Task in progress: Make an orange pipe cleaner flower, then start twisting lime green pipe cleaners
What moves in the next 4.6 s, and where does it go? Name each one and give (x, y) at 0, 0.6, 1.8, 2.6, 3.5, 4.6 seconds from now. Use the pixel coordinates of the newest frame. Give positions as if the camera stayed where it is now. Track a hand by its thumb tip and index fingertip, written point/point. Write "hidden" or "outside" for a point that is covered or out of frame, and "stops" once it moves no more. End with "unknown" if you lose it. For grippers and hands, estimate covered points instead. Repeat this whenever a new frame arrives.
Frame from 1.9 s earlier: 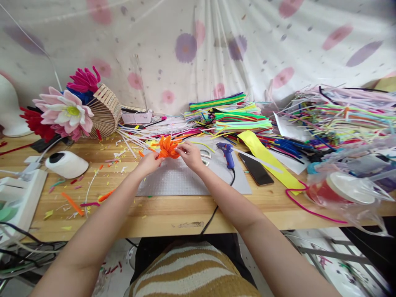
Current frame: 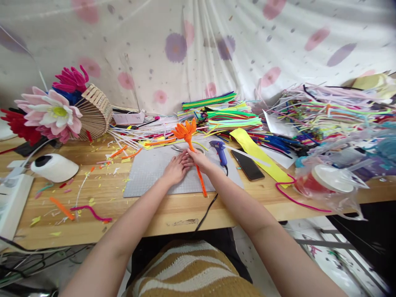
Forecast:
orange pipe cleaner flower: (186, 135) (167, 147) (174, 156) (180, 162) (173, 168) (165, 169)
left hand: (190, 167)/(190, 156) (144, 141)/(151, 148) (175, 155)/(172, 144) (174, 160)/(173, 158) (172, 161)/(171, 160) (148, 158)/(146, 157)
right hand: (187, 148)/(185, 152) (180, 161)/(178, 166) (181, 154)/(173, 144) (180, 156)/(175, 151) (175, 167)/(169, 154) (186, 152)/(189, 157)

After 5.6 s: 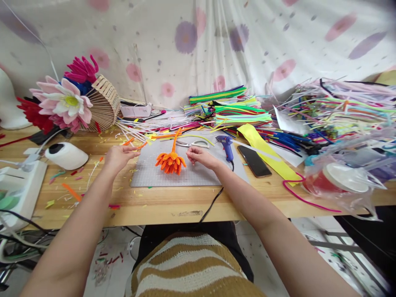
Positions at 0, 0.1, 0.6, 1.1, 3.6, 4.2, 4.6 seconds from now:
orange pipe cleaner flower: (171, 160) (171, 160) (171, 160) (173, 162) (157, 142) (162, 136) (177, 137)
left hand: (141, 153)/(137, 150) (139, 148)/(137, 147) (175, 145)/(174, 145) (179, 149)/(180, 151) (140, 139)/(144, 139) (138, 141)/(140, 143) (150, 135)/(151, 133)
right hand: (186, 153)/(190, 156) (186, 151)/(191, 155) (179, 150)/(185, 152) (179, 152)/(185, 152) (174, 140)/(177, 139) (176, 133)/(178, 133) (185, 137)/(184, 137)

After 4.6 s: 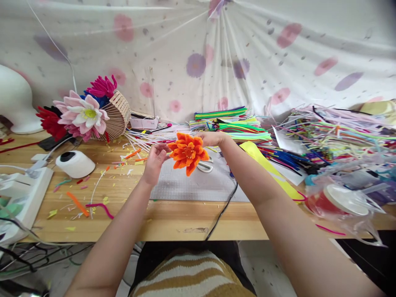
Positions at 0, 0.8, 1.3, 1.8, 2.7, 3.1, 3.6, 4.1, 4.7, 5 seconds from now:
orange pipe cleaner flower: (188, 152) (183, 153) (181, 154) (190, 153) (190, 155) (195, 157) (198, 160) (194, 161) stops
left hand: (165, 149)/(164, 147) (178, 155)/(178, 153) (180, 151)/(179, 151) (185, 152)/(184, 153) (172, 141)/(170, 138) (197, 164)/(190, 141) (198, 166)/(190, 141) (194, 167)/(185, 144) (193, 167)/(184, 149) (190, 164)/(184, 148)
right hand: (195, 152)/(194, 152) (189, 155)/(186, 154) (188, 155)/(185, 154) (195, 156)/(190, 155) stops

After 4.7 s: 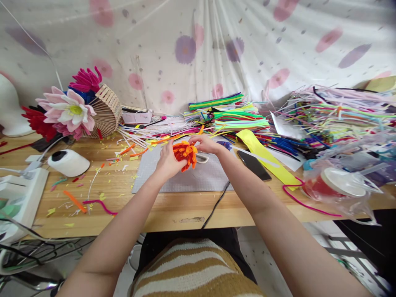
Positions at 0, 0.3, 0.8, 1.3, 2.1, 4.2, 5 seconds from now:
orange pipe cleaner flower: (185, 153) (186, 154) (188, 152) (183, 154) (175, 156) (185, 139) (180, 128)
left hand: (186, 159)/(177, 141) (183, 157)/(176, 140) (193, 163)/(191, 161) (184, 156)/(178, 144) (164, 147)/(162, 152) unknown
right hand: (190, 150)/(188, 148) (189, 151)/(186, 149) (190, 148)/(187, 147) (187, 149)/(184, 148) (181, 152)/(178, 152) (183, 143)/(184, 140) (171, 141)/(171, 139)

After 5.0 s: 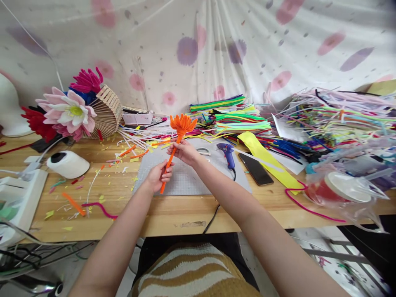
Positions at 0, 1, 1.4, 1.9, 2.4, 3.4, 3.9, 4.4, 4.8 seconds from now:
orange pipe cleaner flower: (181, 130) (178, 131) (179, 133) (201, 127) (196, 115) (169, 108) (178, 140) (169, 151) (171, 149)
left hand: (169, 160)/(173, 164) (178, 173)/(173, 177) (184, 167)/(182, 174) (184, 156)/(180, 165) (185, 121)/(178, 118) (182, 121)/(174, 89) (174, 125)/(173, 123) (172, 157)/(168, 140) (176, 158)/(170, 140)
right hand: (172, 143)/(172, 141) (175, 142)/(176, 148) (178, 142)/(179, 151) (194, 127)/(193, 137) (185, 122)/(182, 128) (167, 123)/(166, 121) (178, 136)/(180, 137) (179, 137)/(183, 136) (181, 131)/(185, 134)

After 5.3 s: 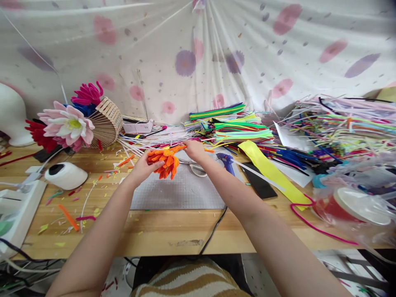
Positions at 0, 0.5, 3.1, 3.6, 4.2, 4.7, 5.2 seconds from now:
orange pipe cleaner flower: (164, 161) (159, 158) (90, 84) (78, 107) (80, 112) stops
left hand: (166, 161)/(160, 153) (147, 151)/(149, 151) (108, 95)/(99, 93) (91, 117)/(74, 110) (113, 140)/(95, 118) (153, 160)/(144, 144) (171, 169)/(170, 156)
right hand: (180, 144)/(183, 146) (184, 150)/(184, 149) (194, 159)/(193, 152) (193, 160)/(192, 153) (193, 161)/(192, 153) (192, 162)/(191, 156) (218, 168)/(222, 177)

